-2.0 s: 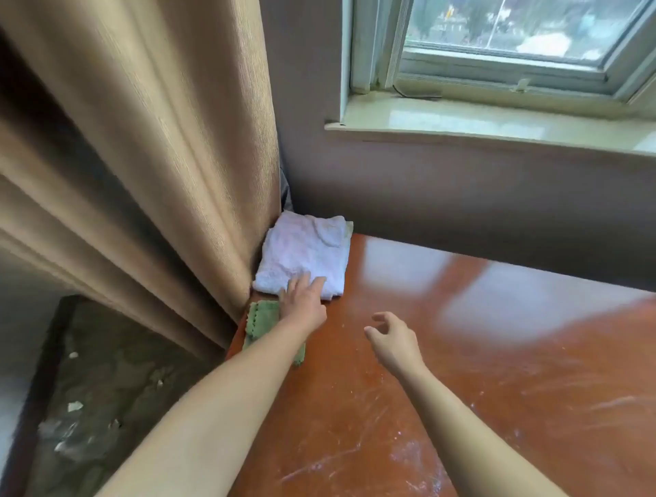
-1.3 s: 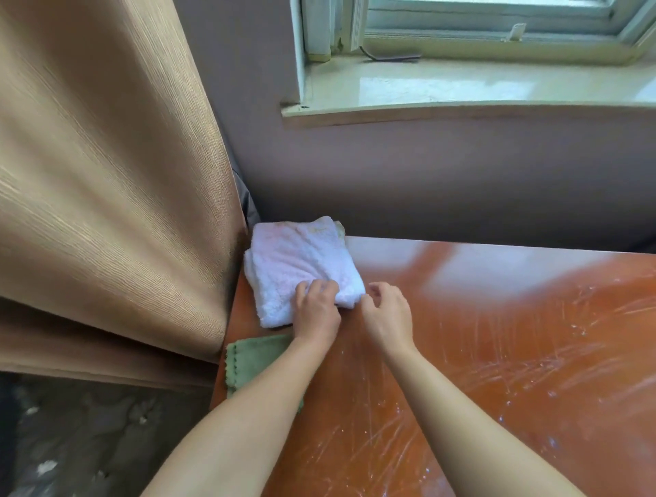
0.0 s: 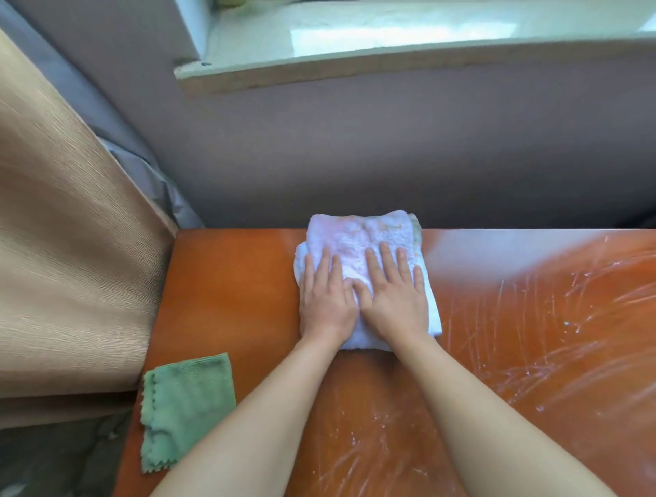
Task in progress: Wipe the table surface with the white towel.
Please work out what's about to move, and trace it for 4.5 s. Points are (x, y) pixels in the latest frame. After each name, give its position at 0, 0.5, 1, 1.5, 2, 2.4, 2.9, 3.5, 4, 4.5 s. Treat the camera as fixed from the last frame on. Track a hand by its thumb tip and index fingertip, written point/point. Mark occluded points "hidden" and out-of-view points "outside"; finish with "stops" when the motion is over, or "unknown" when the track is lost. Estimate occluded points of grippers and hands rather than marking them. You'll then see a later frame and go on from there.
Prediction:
folded white towel: (366, 281) (384, 288) (448, 279) (425, 275) (462, 273) (539, 274) (496, 279) (609, 273) (554, 279) outside
left hand: (349, 277)/(333, 254) (280, 286)/(280, 261) (344, 280)/(346, 258) (349, 284)/(347, 259) (382, 281)/(380, 262) (400, 285)/(385, 259) (443, 275)/(431, 267) (488, 283)/(480, 262) (515, 282)/(503, 271) (600, 277)/(577, 262)
right hand: (359, 280)/(370, 247) (326, 282)/(362, 246) (411, 270)/(433, 239) (373, 263)/(402, 233) (424, 261)/(440, 232) (493, 254)/(520, 232) (459, 267)/(473, 237) (564, 255)/(583, 232) (520, 261)/(532, 232) outside

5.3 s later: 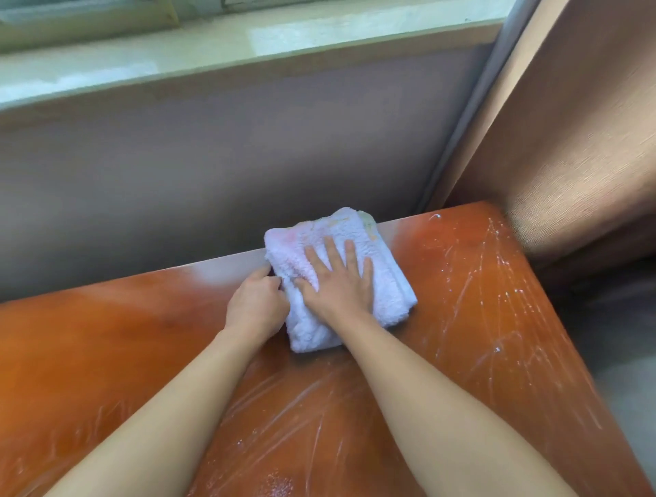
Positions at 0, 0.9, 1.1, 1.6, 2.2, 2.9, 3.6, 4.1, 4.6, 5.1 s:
folded white towel: (338, 280) (470, 252) (478, 228) (485, 238) (493, 236) (515, 277) (576, 376) outside (606, 432) (622, 469)
left hand: (281, 285)/(286, 292) (396, 260)/(397, 238) (396, 259)/(396, 238) (391, 266)/(394, 238) (396, 267)/(393, 240) (461, 293)/(462, 280) (539, 382)/(539, 359) outside/(564, 476) (567, 435)/(558, 383) (578, 480)/(555, 424)
right hand: (298, 273)/(310, 241) (424, 250)/(440, 218) (433, 215)/(447, 190) (442, 233)/(456, 204) (458, 231)/(465, 206) (488, 272)/(492, 242) (530, 361)/(539, 325) outside/(589, 451) (564, 416)/(569, 370) (583, 460)/(587, 408)

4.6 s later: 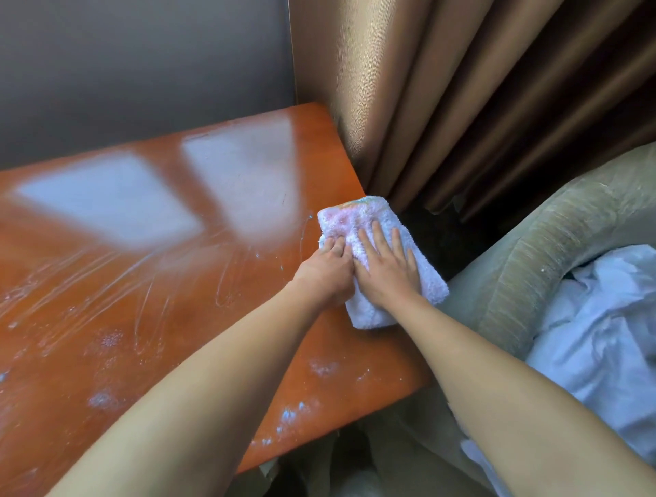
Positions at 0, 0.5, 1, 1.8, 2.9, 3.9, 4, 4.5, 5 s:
folded white towel: (379, 262) (388, 286) (369, 372) (325, 321) (296, 272) (264, 408) (259, 390) (199, 244) (191, 268)
left hand: (345, 264)/(347, 232) (353, 295)/(348, 264) (313, 389)/(314, 346) (293, 331)/(276, 303) (263, 290)/(248, 260) (258, 407)/(245, 368) (251, 387)/(240, 350) (176, 232)/(169, 215) (161, 269)/(161, 255)
right hand: (355, 258)/(363, 226) (362, 284)/(371, 249) (324, 372)/(344, 331) (298, 326)/(298, 288) (266, 280)/(268, 246) (257, 405)/(250, 357) (251, 387)/(245, 342) (190, 233)/(186, 204) (178, 259)/(183, 227)

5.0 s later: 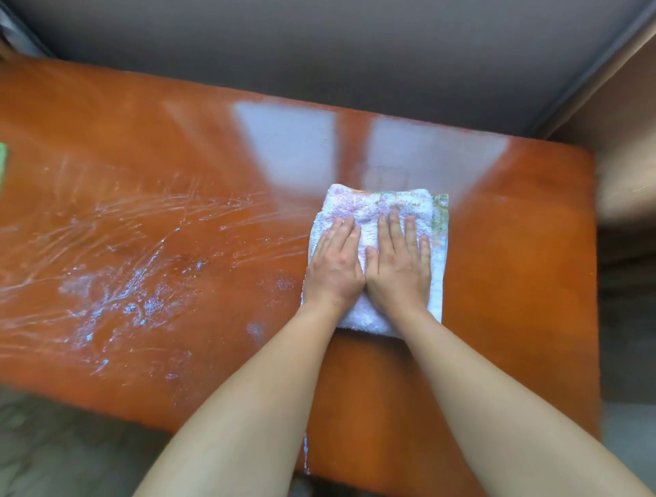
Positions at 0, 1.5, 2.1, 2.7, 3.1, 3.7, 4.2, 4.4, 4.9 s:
folded white towel: (376, 260) (292, 347) (281, 204) (244, 316) (217, 409) (211, 380) (184, 276) (175, 221) (162, 235)
left hand: (357, 250)/(355, 233) (267, 332)/(268, 307) (250, 191)/(253, 177) (210, 313)/(216, 288) (186, 406)/(187, 375) (183, 369)/(181, 341) (152, 264)/(159, 242) (137, 208)/(147, 189) (123, 227)/(134, 211)
right hand: (373, 248)/(385, 217) (282, 331)/(298, 289) (269, 189)/(276, 155) (231, 304)/(241, 264) (199, 407)/(219, 361) (197, 367)/(212, 322) (168, 262)/(181, 223) (161, 207)/(170, 172) (147, 224)/(157, 190)

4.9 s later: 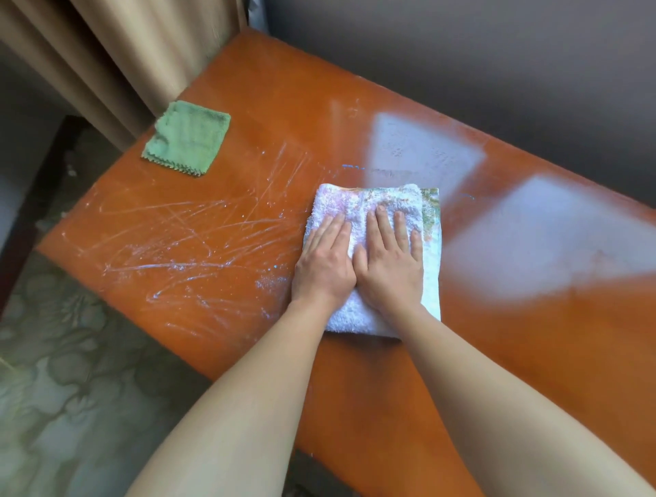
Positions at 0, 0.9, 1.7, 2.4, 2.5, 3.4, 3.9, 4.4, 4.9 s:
folded white towel: (371, 261) (309, 403) (301, 263) (363, 184) (385, 190) (326, 257) (416, 184) outside outside
left hand: (347, 245)/(344, 225) (286, 386)/(281, 351) (275, 249)/(270, 228) (345, 166)/(339, 153) (369, 168)/(364, 154) (312, 237)/(313, 214) (405, 165)/(397, 142) outside outside
right hand: (362, 246)/(374, 211) (298, 387)/(314, 340) (288, 248)/(295, 215) (357, 167)/(369, 139) (379, 172)/(395, 146) (321, 241)/(339, 215) (421, 164)/(427, 136) outside outside

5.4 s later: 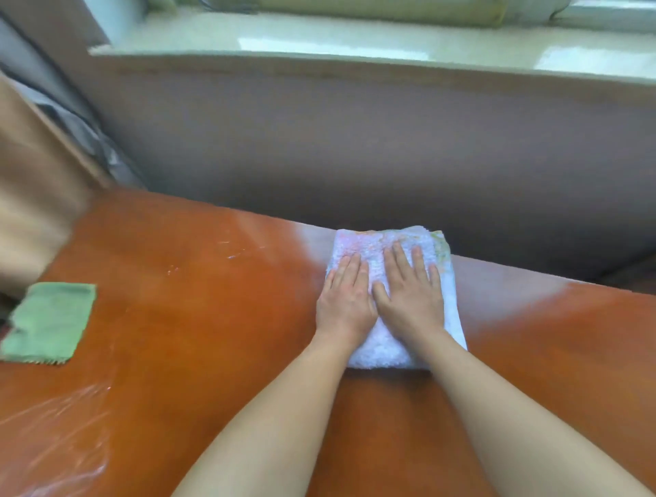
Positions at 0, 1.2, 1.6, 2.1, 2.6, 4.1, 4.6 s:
folded white towel: (392, 299) (173, 341) (126, 482) outside outside (203, 431) (167, 389)
left hand: (369, 285)/(360, 262) (157, 373)/(146, 360) outside outside outside (169, 435)/(179, 397) (133, 384)/(141, 353)
right hand: (379, 281)/(389, 245) (131, 343)/(130, 310) (77, 488)/(82, 441) outside outside (183, 393)/(200, 349) (140, 357)/(167, 321)

